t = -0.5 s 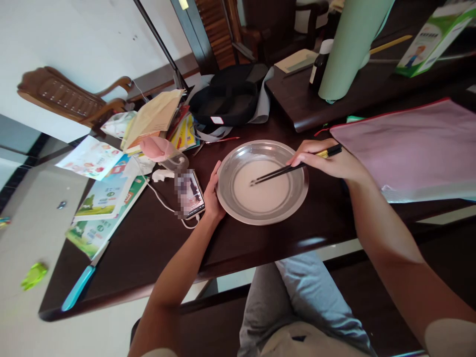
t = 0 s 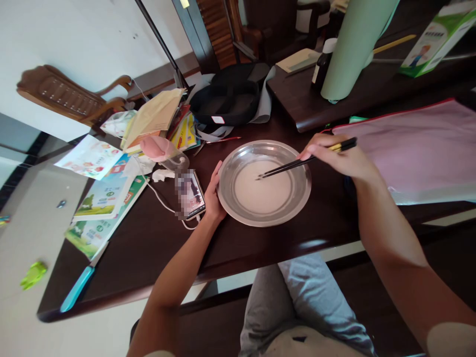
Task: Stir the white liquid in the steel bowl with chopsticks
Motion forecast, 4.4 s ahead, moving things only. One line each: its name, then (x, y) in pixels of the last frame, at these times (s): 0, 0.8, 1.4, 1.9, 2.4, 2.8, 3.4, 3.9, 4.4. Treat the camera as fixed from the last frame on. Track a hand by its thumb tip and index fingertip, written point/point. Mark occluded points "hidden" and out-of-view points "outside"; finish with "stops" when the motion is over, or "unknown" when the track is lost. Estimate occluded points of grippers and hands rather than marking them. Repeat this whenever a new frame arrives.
black chopsticks with gold bands: (307, 160) (299, 167) (323, 160) (308, 171) (301, 165) (302, 163) (317, 165) (305, 171) (300, 166)
right hand: (303, 148)/(301, 163) (297, 157)/(297, 169) (313, 140)/(314, 163) (302, 157)/(304, 173) (299, 155)/(298, 168) (299, 154)/(298, 167) (308, 147)/(309, 167) (301, 158)/(302, 172) (298, 155)/(297, 169)

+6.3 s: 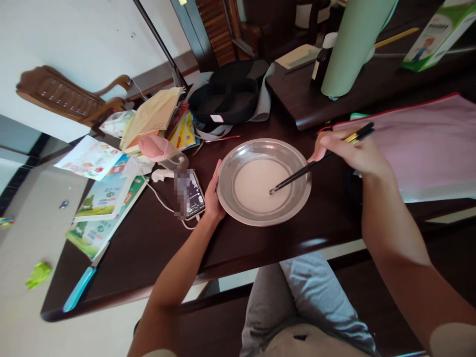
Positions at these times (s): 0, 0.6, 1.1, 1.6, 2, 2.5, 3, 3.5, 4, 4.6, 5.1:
black chopsticks with gold bands: (322, 160) (300, 162) (315, 153) (324, 154) (324, 154) (318, 163) (305, 168) (297, 168) (305, 158) (328, 155) (321, 162)
right hand: (311, 140)/(312, 162) (298, 152)/(296, 164) (307, 138)/(306, 157) (312, 136)/(312, 159) (311, 136)/(312, 158) (308, 147)/(309, 166) (300, 157)/(301, 171) (295, 161)/(295, 171) (301, 148)/(298, 160) (318, 135)/(317, 159) (311, 144)/(312, 165)

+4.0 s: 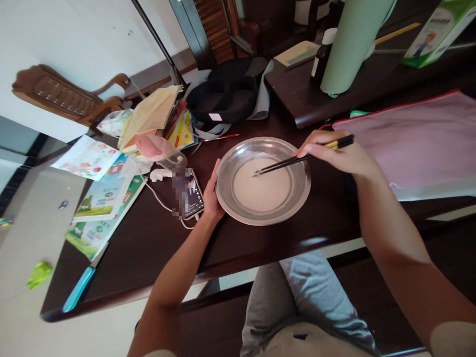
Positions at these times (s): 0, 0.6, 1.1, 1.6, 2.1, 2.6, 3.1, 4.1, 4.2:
black chopsticks with gold bands: (304, 157) (327, 154) (320, 161) (310, 166) (299, 168) (297, 164) (305, 156) (318, 162) (305, 167)
right hand: (300, 147)/(297, 159) (316, 134)/(316, 158) (310, 143)/(311, 164) (301, 153)/(303, 170) (297, 158)/(296, 171) (294, 157)/(293, 168) (300, 145)/(298, 160) (305, 146)/(306, 165) (299, 156)/(300, 171)

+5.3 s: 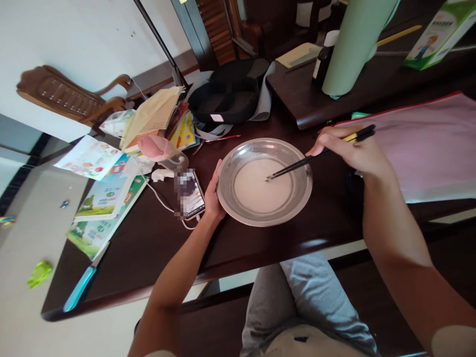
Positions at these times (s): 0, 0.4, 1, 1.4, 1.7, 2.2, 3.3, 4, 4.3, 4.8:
black chopsticks with gold bands: (321, 154) (311, 156) (328, 156) (322, 153) (300, 165) (307, 159) (316, 167) (315, 157) (298, 168) (301, 162)
right hand: (311, 138)/(310, 158) (303, 147)/(303, 159) (314, 139)/(316, 160) (308, 141)/(309, 159) (295, 158)/(296, 168) (300, 151)/(299, 163) (305, 153)/(306, 170) (305, 144)/(305, 160) (295, 163)/(294, 172) (298, 155)/(296, 166)

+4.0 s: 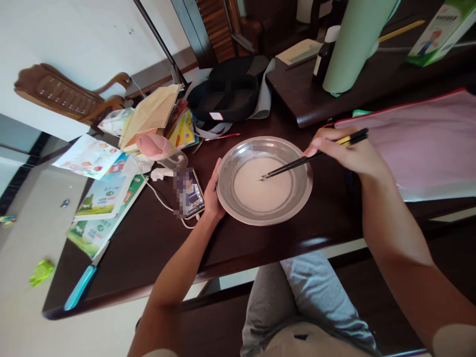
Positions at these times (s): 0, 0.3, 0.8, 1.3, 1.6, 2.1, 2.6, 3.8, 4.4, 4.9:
black chopsticks with gold bands: (315, 156) (298, 167) (301, 160) (318, 153) (298, 167) (305, 158) (319, 153) (302, 162) (333, 148) (333, 151)
right hand: (306, 142)/(305, 158) (295, 161)/(294, 170) (298, 153)/(296, 164) (308, 140)/(307, 157) (296, 161)/(294, 171) (299, 150)/(298, 162) (308, 139)/(307, 157) (299, 156)/(297, 167) (321, 131)/(319, 153) (320, 131)/(320, 155)

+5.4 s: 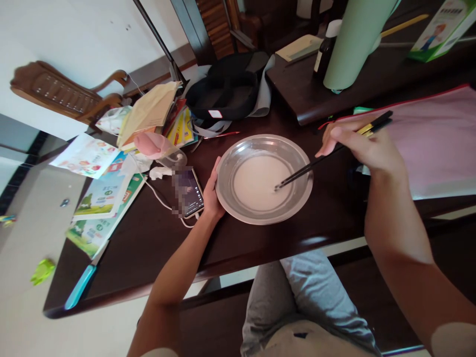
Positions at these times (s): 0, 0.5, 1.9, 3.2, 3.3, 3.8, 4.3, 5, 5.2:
black chopsticks with gold bands: (334, 152) (324, 159) (314, 164) (331, 155) (309, 166) (308, 168) (295, 171) (305, 142) (321, 153)
right hand: (322, 132)/(321, 156) (312, 142)/(313, 163) (305, 151)/(306, 169) (317, 138)/(318, 158) (301, 159)/(301, 169) (299, 158)/(299, 171) (285, 166)/(290, 177) (291, 130)/(291, 138) (319, 120)/(309, 131)

